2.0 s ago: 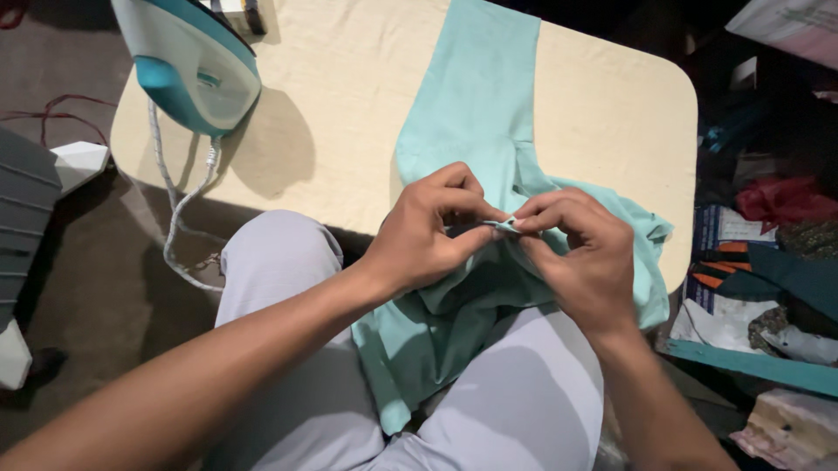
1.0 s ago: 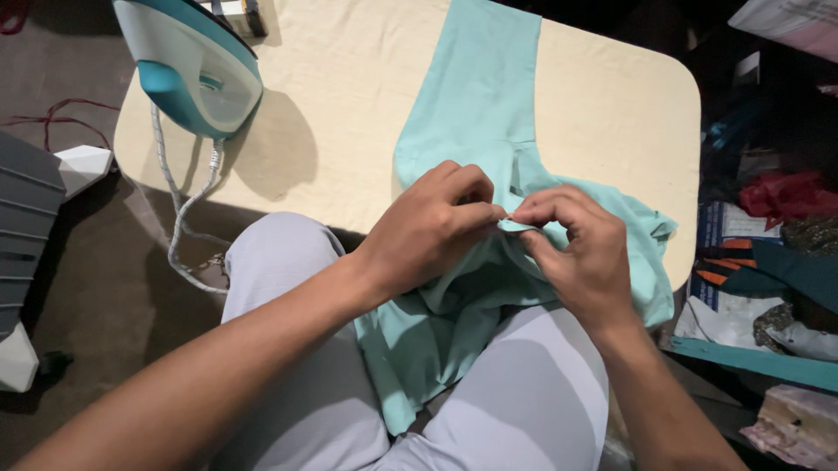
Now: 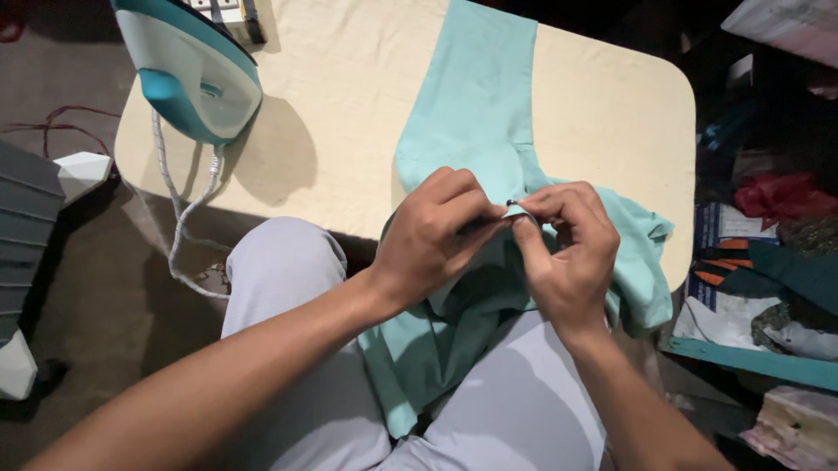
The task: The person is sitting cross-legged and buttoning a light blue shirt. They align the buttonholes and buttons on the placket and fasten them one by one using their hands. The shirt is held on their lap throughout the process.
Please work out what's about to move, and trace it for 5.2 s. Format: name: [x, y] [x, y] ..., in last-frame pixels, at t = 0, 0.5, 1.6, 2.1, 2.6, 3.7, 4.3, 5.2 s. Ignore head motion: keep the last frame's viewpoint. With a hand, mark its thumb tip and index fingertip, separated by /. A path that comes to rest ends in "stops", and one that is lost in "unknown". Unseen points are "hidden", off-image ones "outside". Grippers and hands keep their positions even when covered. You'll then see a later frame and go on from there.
light blue-green shirt: [495, 251] [493, 253] [479, 244] [479, 243] [514, 227] [487, 246] stops
left hand: [505, 224]/[495, 214] [496, 228]/[507, 206] [464, 169]/[452, 179] [414, 211]/[417, 210] [502, 262]/[489, 187] [478, 241]/[471, 224] [482, 233]/[486, 219] [449, 244]/[456, 223]
right hand: [520, 217]/[527, 210] [520, 220]/[519, 216] [492, 244]/[493, 233] [521, 235]/[531, 243] [565, 179]/[539, 190] [498, 225]/[492, 224] [508, 231]/[499, 228] [554, 185]/[548, 188]

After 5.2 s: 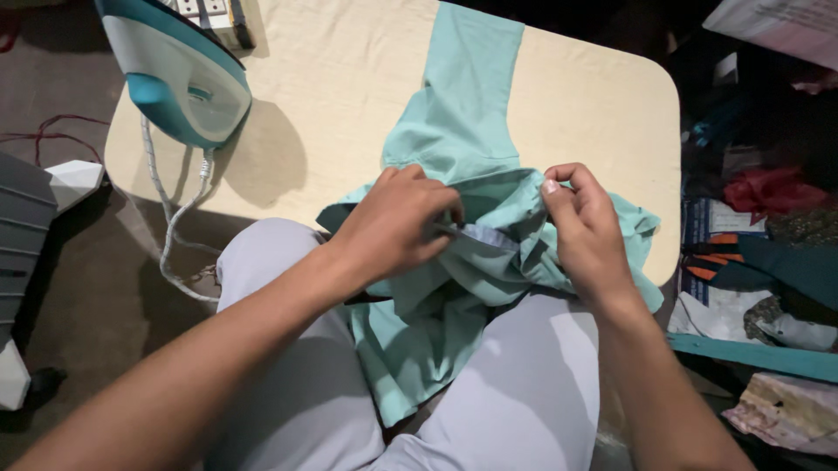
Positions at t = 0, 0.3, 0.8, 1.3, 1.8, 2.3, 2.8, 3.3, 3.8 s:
left hand: [445, 243]/[451, 223] [459, 244]/[459, 221] [447, 223]/[438, 203] [486, 231]/[462, 215] [477, 228]/[471, 222] [478, 224]/[484, 219] [495, 246]/[499, 228] [438, 265]/[430, 245] [463, 272]/[462, 253]
right hand: [546, 184]/[540, 187] [532, 189]/[532, 188] [502, 256]/[516, 238] [487, 222]/[482, 218] [498, 222]/[488, 226] [497, 224]/[501, 223] [531, 187]/[533, 187] [630, 202]/[607, 199] [485, 239]/[477, 202]

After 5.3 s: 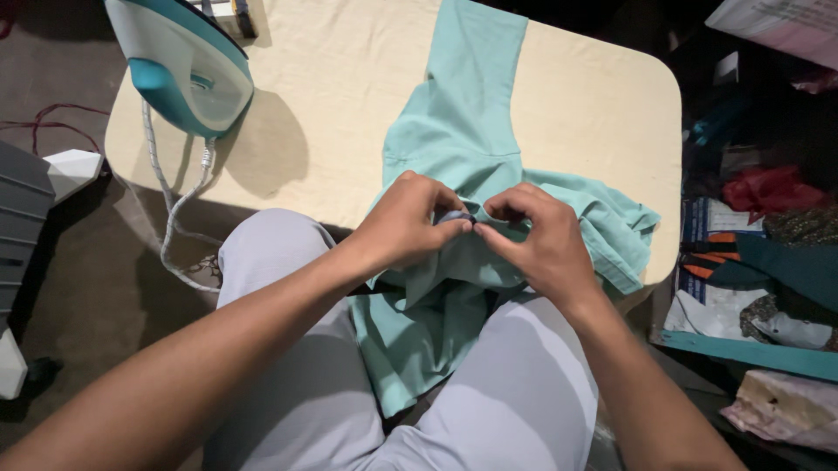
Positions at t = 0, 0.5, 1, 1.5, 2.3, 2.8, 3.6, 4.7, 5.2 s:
left hand: [465, 227]/[462, 215] [469, 216]/[471, 222] [472, 217]/[468, 224] [473, 214]/[470, 213] [475, 220]/[468, 204] [468, 209]/[469, 214] [473, 212]/[469, 224] [477, 219]/[478, 224] [473, 236]/[474, 229]
right hand: [480, 229]/[491, 212] [482, 223]/[486, 208] [487, 225]/[491, 208] [484, 220]/[495, 206] [487, 219]/[497, 197] [487, 225]/[489, 209] [488, 226]/[490, 213] [491, 231]/[492, 218] [488, 242]/[485, 229]

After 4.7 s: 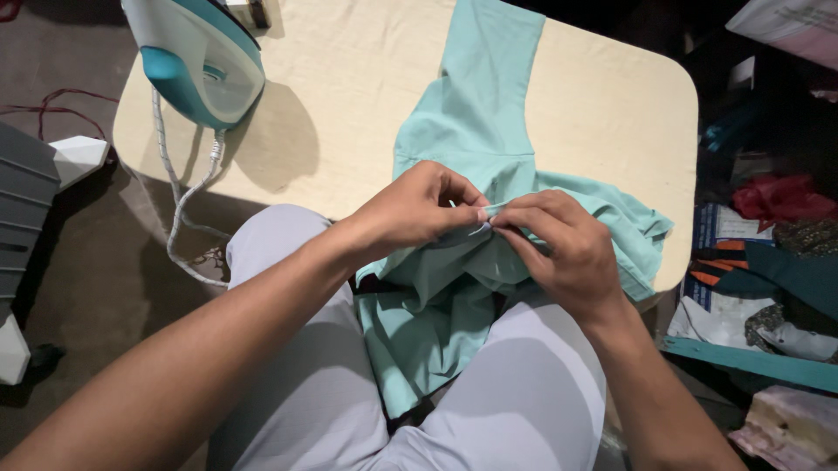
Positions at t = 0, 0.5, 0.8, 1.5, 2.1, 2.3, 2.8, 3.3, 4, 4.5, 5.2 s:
left hand: [485, 217]/[485, 222] [480, 234]/[481, 227] [482, 223]/[482, 214] [498, 215]/[506, 198] [493, 224]/[487, 203] [494, 233]/[497, 212] [472, 182]/[481, 192] [480, 190]/[492, 184] [480, 204]/[478, 202] [486, 228]/[483, 214] [488, 229]/[490, 222]
right hand: [499, 229]/[501, 216] [495, 240]/[493, 228] [493, 231]/[501, 203] [506, 217]/[524, 225] [529, 231]/[529, 223] [512, 217]/[530, 186] [502, 236]/[507, 218] [497, 217]/[503, 200] [503, 245]/[512, 211] [504, 233]/[516, 207] [500, 231]/[517, 205]

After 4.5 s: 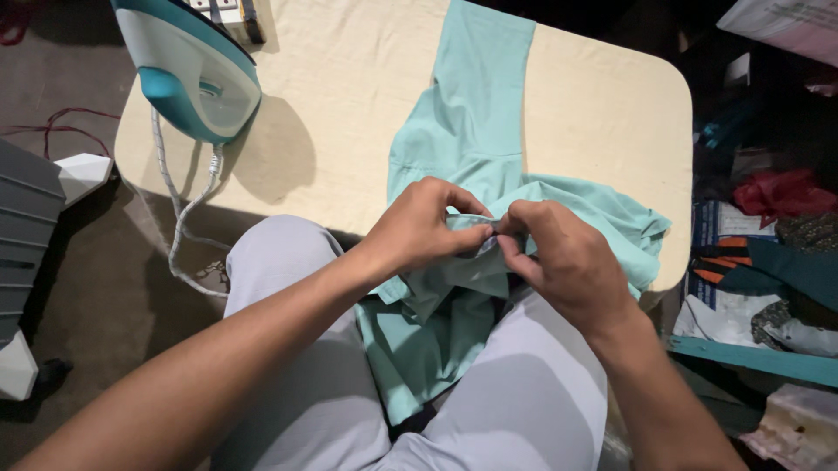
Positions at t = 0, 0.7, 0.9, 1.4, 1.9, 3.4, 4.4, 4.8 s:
light blue-green shirt: [482, 249] [485, 254] [482, 254] [487, 257] [496, 253] [492, 234] [506, 236] [496, 239]
left hand: [485, 234]/[483, 221] [487, 236]/[489, 228] [485, 241]/[490, 224] [489, 233]/[498, 218] [512, 231]/[520, 217] [449, 175]/[467, 168] [510, 248]/[490, 208] [496, 219]/[489, 223]
right hand: [503, 239]/[514, 213] [499, 237]/[514, 211] [503, 248]/[510, 202] [504, 239]/[519, 236] [525, 230]/[537, 224] [567, 192]/[595, 181] [534, 203]/[530, 195] [511, 213]/[507, 208]

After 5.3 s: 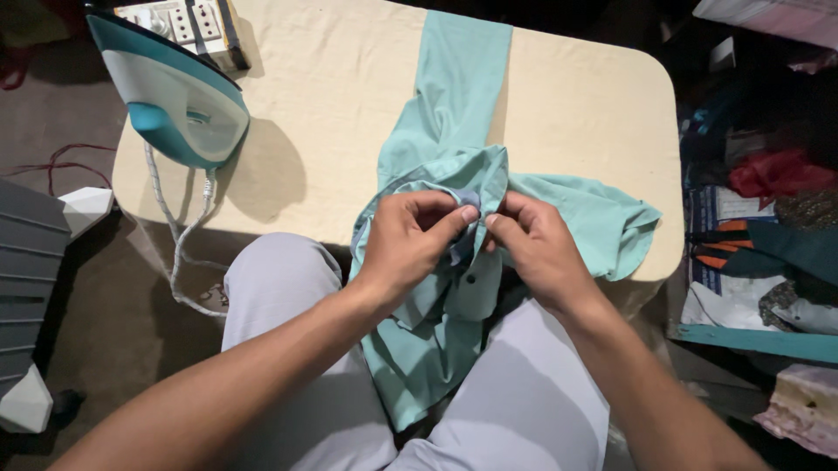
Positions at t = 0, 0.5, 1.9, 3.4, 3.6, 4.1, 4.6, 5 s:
left hand: [472, 212]/[469, 224] [455, 180]/[460, 198] [477, 233]/[478, 234] [463, 213]/[466, 226] [465, 212]/[466, 226] [466, 216]/[470, 230] [470, 255]/[476, 229] [477, 241]/[472, 227]
right hand: [485, 219]/[471, 219] [519, 192]/[512, 189] [494, 224]/[487, 218] [474, 226]/[479, 209] [472, 228]/[477, 211] [475, 230]/[486, 213] [487, 254]/[493, 228] [494, 234]/[494, 219]

